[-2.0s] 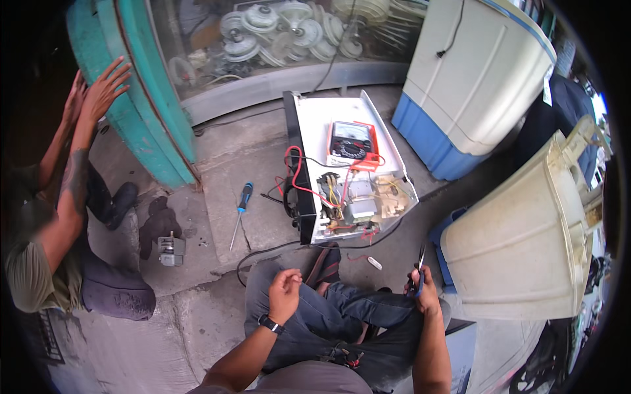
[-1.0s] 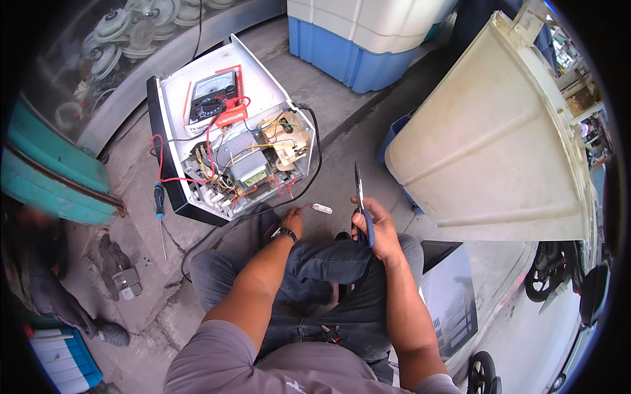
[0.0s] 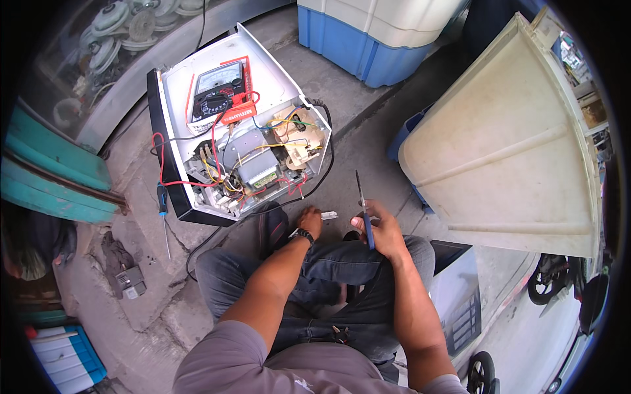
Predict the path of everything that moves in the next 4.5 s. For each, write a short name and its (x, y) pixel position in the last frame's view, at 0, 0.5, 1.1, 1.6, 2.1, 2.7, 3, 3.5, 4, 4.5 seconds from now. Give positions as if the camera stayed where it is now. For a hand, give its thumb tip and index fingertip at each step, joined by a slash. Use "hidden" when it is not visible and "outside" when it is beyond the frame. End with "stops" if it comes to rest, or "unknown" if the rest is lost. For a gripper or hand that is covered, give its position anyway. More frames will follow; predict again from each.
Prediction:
blue-handled scissors: (365, 212) (371, 212) (375, 217) (377, 219) (381, 220) (377, 221) (377, 220) (375, 218) (372, 214) (360, 213)
white fuse holder with red wire: (328, 215) (349, 215) (349, 230) (351, 234) (355, 236) (352, 237) (352, 238) (345, 231) (322, 207) (321, 208)
left hand: (319, 217)/(318, 214) (341, 228)/(339, 223) (338, 238)/(335, 230) (339, 238)/(340, 234) (342, 243)/(345, 236) (339, 244)/(339, 238) (339, 245)/(338, 237) (332, 238)/(332, 232) (320, 211)/(321, 212) (314, 214)/(313, 212)
right hand: (352, 220)/(362, 206) (358, 219)/(371, 208) (360, 227)/(365, 214) (364, 235)/(365, 216) (370, 234)/(369, 217) (368, 235)/(366, 216) (366, 236)/(366, 216) (364, 229)/(363, 213) (361, 219)/(365, 206) (350, 221)/(355, 207)

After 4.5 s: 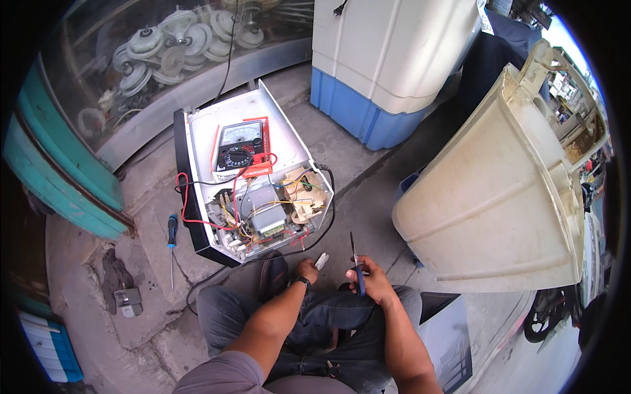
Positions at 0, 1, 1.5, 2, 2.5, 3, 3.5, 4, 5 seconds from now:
blue-handled scissors: (357, 266) (357, 273) (358, 271) (351, 282) (330, 283) (330, 283) (324, 288) (315, 324) (333, 297)
left hand: (314, 266)/(314, 264) (282, 284)/(284, 279) (280, 276)/(283, 271) (234, 250)/(235, 244) (256, 178)/(246, 149) (242, 169)/(227, 146) (233, 159)/(214, 141) (233, 160)/(214, 140) (280, 279)/(282, 275)
right hand: (347, 273)/(352, 261) (349, 284)/(359, 266) (350, 280)/(360, 268) (347, 299)/(342, 278) (327, 298)/(320, 281) (324, 297)/(320, 281) (318, 300)/(318, 285) (315, 344)/(311, 315) (325, 311)/(331, 294)

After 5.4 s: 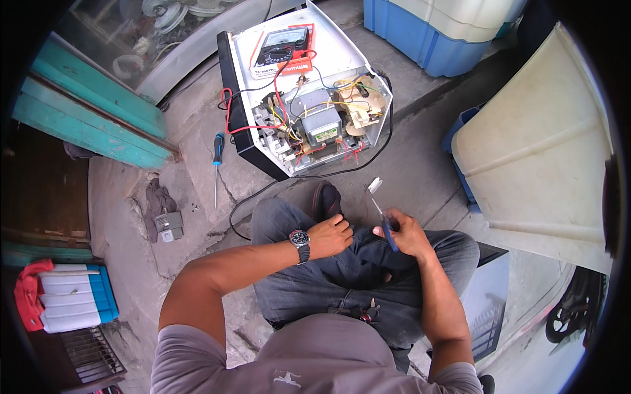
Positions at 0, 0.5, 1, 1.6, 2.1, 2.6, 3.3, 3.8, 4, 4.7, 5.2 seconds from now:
blue-handled scissors: (384, 220) (297, 249) (300, 254) (382, 247) (434, 279) (412, 362) (459, 342) (398, 213) (381, 224) stops
left hand: (343, 243)/(343, 239) (341, 251)/(344, 246) (348, 242)/(355, 236) (349, 234)/(353, 230) (342, 229)/(345, 226) (347, 232)/(350, 229) (347, 208)/(349, 204) (356, 156)/(361, 160) (350, 159)/(352, 160) (358, 160)/(357, 157) (357, 162)/(354, 154)
right hand: (375, 231)/(386, 218) (301, 258)/(294, 233) (305, 265)/(296, 242) (369, 256)/(379, 236) (422, 293)/(428, 266) (405, 366)/(404, 360) (451, 358)/(453, 341) (394, 228)/(387, 211) (371, 231)/(374, 222) (372, 230)/(379, 220) (372, 231)/(379, 220)

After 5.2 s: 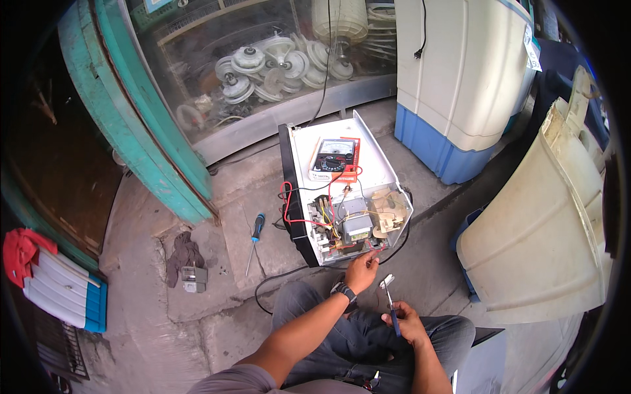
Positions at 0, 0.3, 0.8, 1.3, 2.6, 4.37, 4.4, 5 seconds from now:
left hand: (377, 259)/(374, 252) (365, 284)/(364, 269) (363, 295)/(365, 290) (354, 269)/(354, 268) (357, 221)/(363, 210) (369, 225)/(381, 217) (369, 225)/(381, 217) (370, 290)/(377, 283)

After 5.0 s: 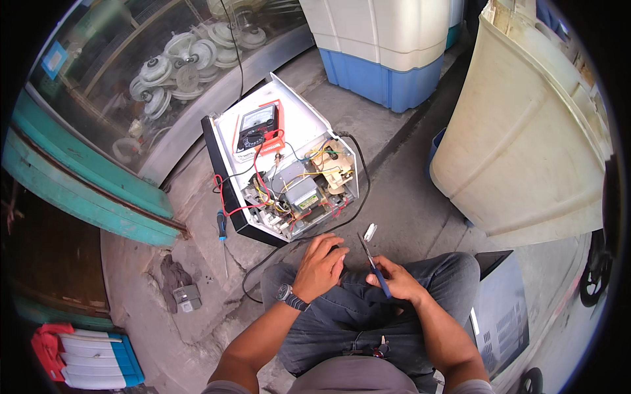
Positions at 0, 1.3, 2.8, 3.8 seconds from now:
blue-handled scissors: (375, 268) (373, 274) (342, 294) (348, 287)
right hand: (367, 278)/(370, 264) (369, 275)/(366, 275) (341, 314)/(345, 288) (344, 305)/(349, 284)

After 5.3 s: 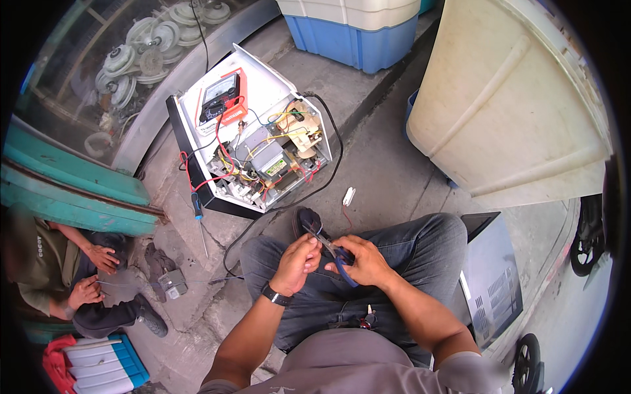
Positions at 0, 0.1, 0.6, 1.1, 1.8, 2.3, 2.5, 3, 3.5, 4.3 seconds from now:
blue-handled scissors: (333, 253) (333, 252) (346, 242) (340, 250) (332, 247) (329, 253) (328, 255) (333, 257) (329, 256) (381, 215)
long thin grey wire: (225, 279) (225, 280) (228, 263) (218, 264) (225, 271) (224, 270) (224, 270) (222, 269) (224, 277) (224, 280)
left hand: (313, 239)/(317, 247) (327, 244)/(322, 250) (328, 243)/(317, 256) (315, 231)/(317, 226) (319, 236)/(317, 236) (326, 244)/(313, 247) (326, 248)/(312, 252) (309, 241)/(313, 249) (306, 243)/(309, 251) (325, 248)/(306, 263)
right hand: (328, 269)/(333, 247) (328, 269)/(335, 248) (333, 248)/(345, 237) (330, 262)/(337, 242) (326, 264)/(334, 246) (325, 267)/(336, 249) (324, 271)/(335, 254) (328, 276)/(330, 255) (326, 272)/(328, 251) (370, 208)/(368, 217)

